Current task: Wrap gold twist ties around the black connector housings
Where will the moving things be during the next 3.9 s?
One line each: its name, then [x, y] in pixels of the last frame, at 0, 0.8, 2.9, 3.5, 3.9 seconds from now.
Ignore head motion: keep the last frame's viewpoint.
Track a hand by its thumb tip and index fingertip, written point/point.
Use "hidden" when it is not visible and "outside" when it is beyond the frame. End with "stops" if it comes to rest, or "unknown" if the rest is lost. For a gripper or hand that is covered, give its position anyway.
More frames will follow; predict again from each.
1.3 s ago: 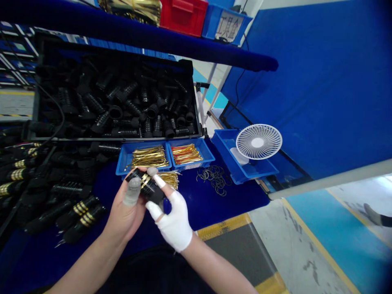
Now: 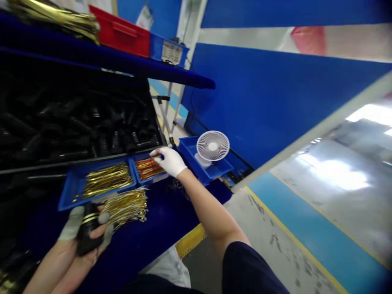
black ribbed connector housing: hidden [81, 233] hidden [120, 243] [118, 243]
gold strip with red wire: hidden hidden hidden [105, 273] outside
right hand: [154, 159]/[151, 157] [148, 152]/[151, 153] unknown

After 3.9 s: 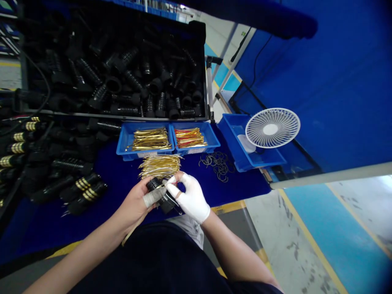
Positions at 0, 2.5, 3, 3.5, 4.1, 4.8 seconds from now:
black ribbed connector housing: [162, 194] [146, 182] [140, 185] [144, 194] [162, 180] [167, 178]
gold strip with black wire: hidden hidden [140, 181] [152, 178] [163, 175] [164, 182]
gold strip with red wire: [136, 225] [145, 175] [140, 177] [151, 174] [163, 172] [164, 179]
left hand: [167, 188]/[166, 180] [166, 177]/[164, 170] [131, 160]/[150, 168] [158, 182]/[156, 179] [166, 174]/[169, 167] [177, 182]/[173, 162]
right hand: [170, 184]/[172, 189] [154, 202]/[147, 199] unknown

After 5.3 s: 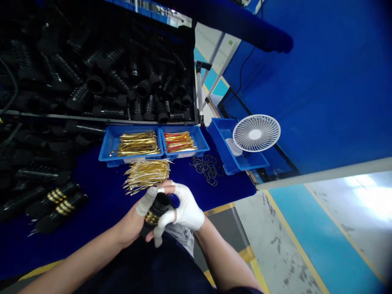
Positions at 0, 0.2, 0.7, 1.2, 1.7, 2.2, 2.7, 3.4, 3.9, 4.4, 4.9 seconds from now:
black ribbed connector housing: [156, 212] [152, 202] [151, 188] [155, 185] [155, 185] [160, 199] [153, 194] [158, 194] [141, 213] [98, 225] [79, 214]
black ribbed connector housing: [42, 175] [42, 175] [42, 175] [42, 175] [42, 175] [42, 175] [42, 175] [42, 175] [42, 175] [42, 175] [24, 175]
gold strip with black wire: [152, 197] [153, 199] [155, 184] [155, 184] [155, 184] hidden hidden [156, 195] [142, 209] [93, 231] [85, 209]
gold strip with red wire: [153, 193] [153, 195] [155, 180] [156, 181] [156, 181] hidden hidden [157, 192] [144, 205] [95, 228] [87, 207]
right hand: [151, 227]/[153, 199] [176, 179]/[177, 173] [207, 167]/[206, 164] [186, 181]/[182, 177] [172, 193]/[164, 187] [150, 212]/[154, 189] [193, 192]/[184, 181] [167, 199]/[168, 183] [147, 206]/[148, 196] [142, 201]/[136, 193] [141, 179]/[132, 174]

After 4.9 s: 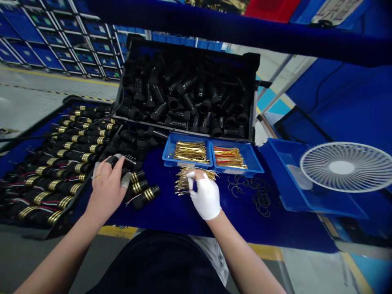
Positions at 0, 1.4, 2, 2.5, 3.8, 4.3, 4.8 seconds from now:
black ribbed connector housing: [124, 158] [178, 193] [182, 197] [186, 224] [194, 216] [197, 217] [205, 217]
gold strip with white wire: hidden [191, 194] [195, 199] [212, 223] [215, 216] [218, 221] [184, 234]
left hand: [126, 176]/[126, 158] [177, 177]/[186, 181] [196, 201]/[190, 189] [191, 199]/[195, 210] [194, 202]/[195, 197] [196, 204]/[197, 194] [201, 205]/[201, 198]
right hand: [193, 183]/[188, 177] [192, 195]/[192, 200] [192, 201]/[194, 206] [195, 219]/[193, 209] [203, 216]/[207, 216] [205, 205]/[209, 210] [209, 202]/[212, 209]

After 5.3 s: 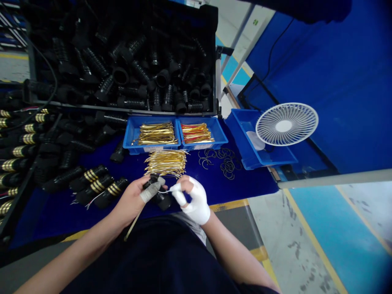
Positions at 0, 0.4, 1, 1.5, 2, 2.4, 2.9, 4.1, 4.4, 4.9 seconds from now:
black ribbed connector housing: [159, 193] [157, 191] [157, 188] [125, 185] [121, 170] [134, 176] [144, 179] [152, 221] [154, 218] [168, 198]
gold strip with white wire: [135, 219] [139, 219] [142, 213] [120, 180] [122, 162] [133, 168] [146, 175] hidden hidden hidden
gold strip with black wire: hidden hidden hidden hidden [176, 150] [155, 171] hidden [179, 213] [184, 212] [171, 220]
left hand: [163, 187]/[167, 186] [163, 188]/[162, 190] [154, 181]/[155, 184] [119, 162]/[131, 170] [112, 154]/[129, 154] [148, 174]/[145, 163] [141, 166]/[153, 164] [163, 194]/[173, 214] [164, 192]/[173, 214] [168, 185]/[176, 178]
right hand: [176, 194]/[176, 199] [203, 180]/[188, 195] [145, 165]/[141, 165] [132, 135]/[134, 135] [166, 132]/[164, 133] [145, 179]/[151, 180] unknown

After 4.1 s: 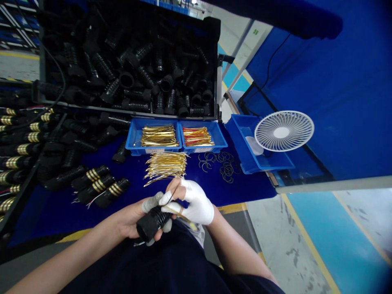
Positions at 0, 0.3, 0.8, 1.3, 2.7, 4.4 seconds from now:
black ribbed connector housing: [153, 221] [154, 219] [169, 200] [172, 201] [149, 186] [154, 180]
gold strip with black wire: [179, 214] [184, 212] [171, 220] [151, 215] [150, 176] [165, 168]
gold strip with red wire: hidden hidden hidden hidden [195, 136] [173, 169]
left hand: [164, 195]/[173, 216] [164, 194]/[173, 215] [169, 186]/[177, 180] [178, 195]/[178, 196] [147, 163]/[157, 172] [153, 170]/[160, 167]
right hand: [162, 215]/[161, 208] [166, 215]/[165, 209] [175, 197]/[178, 200] [177, 197]/[179, 201] [195, 136]/[193, 136] [182, 168]/[181, 166]

